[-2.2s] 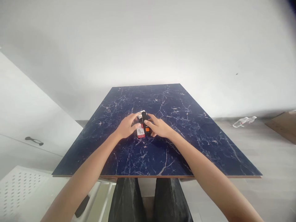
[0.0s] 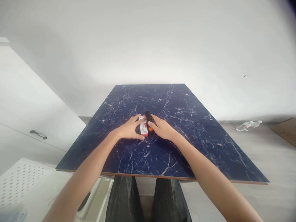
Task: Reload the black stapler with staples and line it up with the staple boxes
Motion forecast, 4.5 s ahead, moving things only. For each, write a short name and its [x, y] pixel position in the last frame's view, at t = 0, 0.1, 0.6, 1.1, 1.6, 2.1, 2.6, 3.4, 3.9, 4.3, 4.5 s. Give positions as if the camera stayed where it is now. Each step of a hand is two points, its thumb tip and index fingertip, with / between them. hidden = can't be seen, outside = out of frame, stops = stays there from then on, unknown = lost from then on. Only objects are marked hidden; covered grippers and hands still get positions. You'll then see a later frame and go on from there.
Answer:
black stapler with orange button: [149, 121] [149, 122] [149, 122] [149, 122] [150, 121] [149, 120] [173, 111] [203, 110] [203, 110] [203, 110] [183, 109]
red and white staple box: [144, 129] [144, 130] [144, 129] [144, 129] [144, 129] [144, 129] [170, 119] [196, 115] [196, 115] [196, 115] hidden
white staple box with black picture: [142, 119] [142, 119] [143, 119] [143, 119] [143, 119] [143, 120] [169, 111] [192, 107] stops
left hand: [145, 139]/[147, 117] [145, 139]/[147, 117] [144, 139]/[147, 117] [144, 139]/[146, 117] [145, 138]/[146, 116] [144, 139]/[147, 115] [172, 127]/[170, 106] [156, 118]/[159, 114] [148, 127]/[149, 120] [147, 126]/[148, 120] [143, 120]/[144, 117]
right hand: [150, 122]/[147, 115] [150, 122]/[147, 115] [150, 122]/[147, 115] [150, 122]/[147, 115] [150, 122]/[147, 115] [149, 129]/[147, 115] [172, 114]/[174, 110] [166, 114]/[166, 105] [154, 124]/[153, 118] [156, 123]/[154, 118] [190, 105]/[194, 98]

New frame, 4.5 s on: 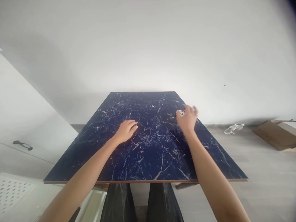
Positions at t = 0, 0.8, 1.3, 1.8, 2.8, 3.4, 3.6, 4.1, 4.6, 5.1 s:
black stapler with orange button: [174, 115] [120, 113] [115, 114] [116, 114] [116, 111] [115, 113] stops
red and white staple box: hidden hidden hidden hidden hidden hidden hidden [105, 121] [101, 110] [92, 113]
white staple box with black picture: [182, 113] [117, 113] [110, 112] [110, 111] hidden [110, 112] stops
left hand: [137, 126]/[138, 123] [112, 114]/[116, 115] [112, 116]/[112, 113] [117, 120]/[115, 116] [113, 116]/[113, 111] [117, 118]/[114, 116] [116, 117]/[113, 115] [103, 118]/[103, 116] [105, 114]/[103, 110] [96, 114]/[96, 112]
right hand: [179, 111]/[182, 105] [118, 117]/[122, 116] [119, 106]/[116, 111] [120, 110]/[118, 109] [123, 112]/[119, 110] [121, 114]/[119, 113] [120, 114]/[118, 113] [128, 115]/[126, 113] [147, 121]/[144, 120] [143, 124]/[140, 124]

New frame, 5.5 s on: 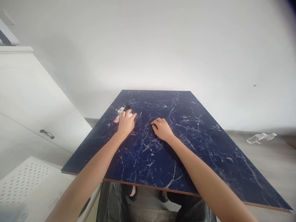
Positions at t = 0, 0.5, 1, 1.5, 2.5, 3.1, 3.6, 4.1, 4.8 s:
black stapler with orange button: [127, 110] [126, 111] [145, 121] [152, 125] [150, 127] stops
red and white staple box: [131, 115] [128, 117] [144, 132] [149, 137] stops
white staple box with black picture: [121, 110] [121, 110] [135, 115] [153, 120] stops
silver strip of staples: hidden hidden hidden [162, 135] [167, 121] [165, 124] [162, 129] stops
left hand: [133, 119]/[137, 114] [124, 110]/[124, 108] [144, 126]/[147, 118] [149, 127]/[151, 120] [149, 128]/[149, 125] [149, 128]/[149, 124] [149, 128]/[148, 125] [148, 129]/[148, 124] [148, 131]/[147, 125]
right hand: [154, 125]/[151, 125] [154, 125]/[151, 124] [162, 122]/[156, 118] [160, 128]/[159, 127] [167, 123]/[165, 118] [165, 124]/[162, 123] [163, 129]/[159, 128] [162, 129]/[159, 128] [168, 130]/[167, 127]

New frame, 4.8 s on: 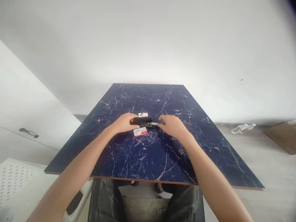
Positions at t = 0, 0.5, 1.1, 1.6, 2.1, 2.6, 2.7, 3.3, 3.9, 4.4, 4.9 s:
black stapler with orange button: [141, 121] [142, 120] [151, 122] [151, 123] [152, 122] [152, 122] [152, 123] [150, 123] [151, 123] [151, 123] [154, 120]
red and white staple box: [140, 131] [140, 132] [145, 138] [139, 129] [139, 129] [146, 136] [146, 135] [145, 135] [145, 135] [145, 135] hidden
red and white staple box: hidden hidden [132, 118] [129, 128] [134, 122] [146, 131] [146, 130] [145, 128] [145, 128] [145, 128] [147, 127]
left hand: [140, 126]/[139, 120] [141, 126]/[141, 120] [148, 142]/[148, 135] [133, 119]/[134, 116] [135, 131]/[140, 118] [148, 141]/[150, 125] [150, 140]/[150, 122] [149, 139]/[149, 117] [140, 121]/[140, 117] [142, 123]/[145, 119] [147, 136]/[148, 117]
right hand: [160, 124]/[159, 121] [147, 132]/[149, 132] [159, 122]/[155, 118] [158, 122]/[154, 120] [157, 122]/[154, 119] [158, 121]/[153, 118] [158, 121]/[153, 119] [155, 122]/[152, 117] [155, 123]/[151, 121] [156, 123]/[151, 121] [151, 122]/[154, 124]

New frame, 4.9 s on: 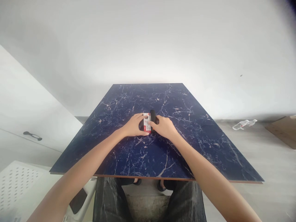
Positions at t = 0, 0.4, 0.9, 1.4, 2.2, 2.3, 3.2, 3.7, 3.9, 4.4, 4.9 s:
black stapler with orange button: [153, 118] [204, 107] [213, 106] [212, 109] [212, 109] [212, 109] [212, 109] [202, 108] [185, 108] [122, 109] [115, 109]
red and white staple box: [147, 126] [192, 113] [196, 114] [196, 114] [196, 114] [196, 114] [196, 114] [191, 114] [177, 115] hidden hidden
white staple box with black picture: [147, 117] [190, 108] [193, 107] [193, 107] [193, 107] [193, 107] [193, 107] [188, 107] [175, 108] [121, 107] [113, 107]
left hand: [147, 134]/[148, 116] [194, 121]/[189, 103] [194, 110]/[192, 101] [119, 107]/[117, 112] [109, 108]/[106, 115] [109, 108]/[105, 116] [107, 108]/[104, 116] [114, 108]/[110, 116] [124, 111]/[121, 118] [119, 108]/[124, 107] [112, 108]/[115, 108]
right hand: [151, 121]/[154, 123] [195, 112]/[198, 109] [210, 106]/[212, 104] [210, 108]/[209, 110] [172, 119]/[175, 125] [170, 120]/[172, 126] [205, 106]/[213, 101] [198, 112]/[198, 110] [183, 112]/[185, 109] [124, 113]/[126, 112] [120, 104]/[120, 103]

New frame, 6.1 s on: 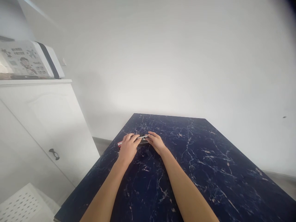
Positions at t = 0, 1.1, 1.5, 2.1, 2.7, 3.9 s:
black stapler with orange button: [142, 139] [142, 142] [139, 141] [137, 142] [136, 142] [137, 138]
red and white staple box: [120, 145] [120, 145] [120, 145] [123, 145] [122, 141] [143, 155]
left hand: [134, 143]/[143, 139] [137, 144]/[140, 138] [138, 145]/[138, 139] [125, 145]/[126, 142] [125, 142]/[124, 137] [147, 154]/[147, 148]
right hand: [147, 135]/[148, 133] [149, 139]/[147, 134] [146, 144]/[140, 141] [139, 144]/[141, 135] [140, 141]/[140, 137] [169, 138]/[163, 137]

